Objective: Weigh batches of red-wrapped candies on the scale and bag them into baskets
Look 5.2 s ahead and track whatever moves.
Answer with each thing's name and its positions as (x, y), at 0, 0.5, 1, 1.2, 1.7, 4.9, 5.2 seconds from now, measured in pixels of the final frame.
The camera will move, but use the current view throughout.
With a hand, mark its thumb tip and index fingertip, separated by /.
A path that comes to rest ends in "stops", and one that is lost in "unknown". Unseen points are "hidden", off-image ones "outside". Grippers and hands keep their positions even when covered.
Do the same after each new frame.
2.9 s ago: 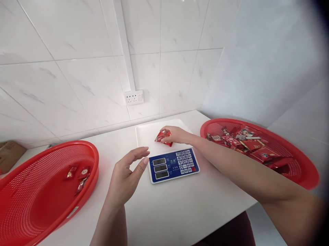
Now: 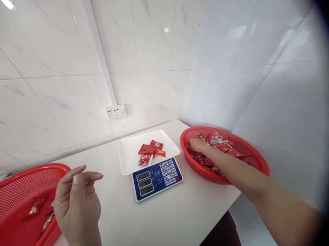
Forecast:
red plastic basket: hidden hidden hidden hidden hidden (73, 232) (70, 205)
small dark red candy: hidden (172, 135) (157, 151) stops
left hand: (80, 175)/(82, 169) (92, 174)/(93, 169) (93, 174)/(94, 169) (95, 173)/(97, 169) (104, 170)/(106, 165) (82, 184)/(76, 178) (65, 179)/(58, 172)

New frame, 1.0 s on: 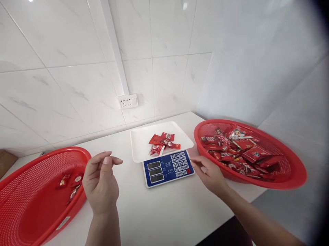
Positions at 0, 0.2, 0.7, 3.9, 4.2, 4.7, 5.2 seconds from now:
red plastic basket: hidden hidden hidden (93, 204) (90, 183) (100, 180) (100, 180)
red and white patterned candy packet: (157, 150) (157, 150) (157, 150) (157, 150) (157, 150) (157, 150) (156, 141)
left hand: (109, 157)/(109, 153) (111, 157)/(112, 153) (118, 155)/(120, 151) (99, 166)/(93, 160) (85, 160)/(79, 155) (158, 162)/(156, 141) (158, 144)/(160, 136)
right hand: (192, 163)/(188, 160) (188, 185)/(186, 186) (185, 188)/(183, 192) (188, 190)/(184, 192) stops

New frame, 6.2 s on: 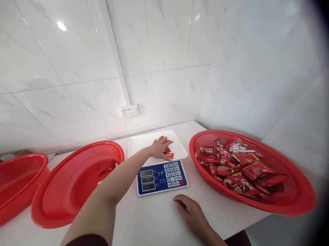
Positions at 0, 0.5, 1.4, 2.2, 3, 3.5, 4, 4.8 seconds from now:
red candy packet with white lettering: (168, 141) (158, 143) hidden hidden hidden hidden hidden hidden
small orange-red candy: (170, 155) (160, 145) hidden hidden hidden hidden hidden hidden
small dark red candy: (167, 150) (133, 156) (83, 165) stops
dark red candy with white label: hidden hidden hidden hidden hidden (208, 143) (211, 137) (121, 158)
bunch of red candy packets: hidden hidden hidden hidden hidden hidden (213, 147) (157, 146)
left hand: (173, 161)/(173, 141) (164, 147)/(160, 145) (99, 185)/(106, 173) (122, 162)/(123, 154) (115, 159)/(114, 152) (119, 161)/(120, 154) (127, 163)/(128, 157) (107, 164)/(109, 157)
right hand: (177, 202)/(174, 204) (177, 202)/(174, 204) (176, 204)/(173, 206) (218, 167)/(209, 161) (207, 166)/(198, 149) (207, 148)/(208, 148) (210, 140)/(209, 141) (157, 145)/(155, 141)

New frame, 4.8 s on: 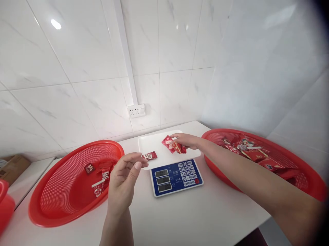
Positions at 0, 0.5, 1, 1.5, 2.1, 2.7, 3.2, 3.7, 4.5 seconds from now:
dark red candy with white label: (150, 156) (150, 156) (150, 156) (150, 156) (153, 159) (158, 160) stops
left hand: (138, 163)/(140, 155) (138, 164)/(140, 156) (140, 164)/(141, 157) (140, 163)/(140, 155) (147, 162)/(146, 155) (148, 162)/(145, 155) (154, 164)/(153, 156) (152, 164)/(151, 156) (151, 163)/(151, 156)
right hand: (171, 144)/(168, 140) (171, 138)/(173, 142) (178, 142)/(174, 137) (154, 158)/(149, 150) (154, 168)/(150, 156) (195, 145)/(188, 143) (219, 162)/(221, 156) (223, 147)/(220, 144) (178, 157)/(177, 155)

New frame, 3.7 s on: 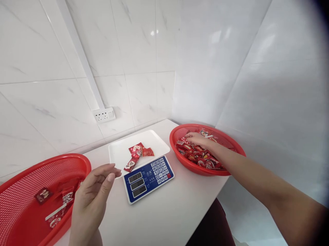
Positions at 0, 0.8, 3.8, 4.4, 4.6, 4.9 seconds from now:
left hand: (113, 175)/(112, 166) (110, 174)/(111, 166) (34, 204)/(52, 191) (35, 205)/(52, 193) (33, 208)/(51, 195) (32, 207)/(50, 195)
right hand: (186, 141)/(184, 139) (148, 159)/(147, 157) unknown

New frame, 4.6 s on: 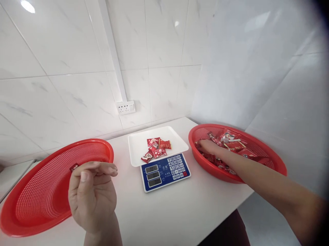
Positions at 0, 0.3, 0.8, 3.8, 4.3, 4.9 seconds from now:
red plastic basket: outside outside outside hidden hidden (71, 203)
small red candy: hidden (199, 131) (169, 141) hidden hidden hidden

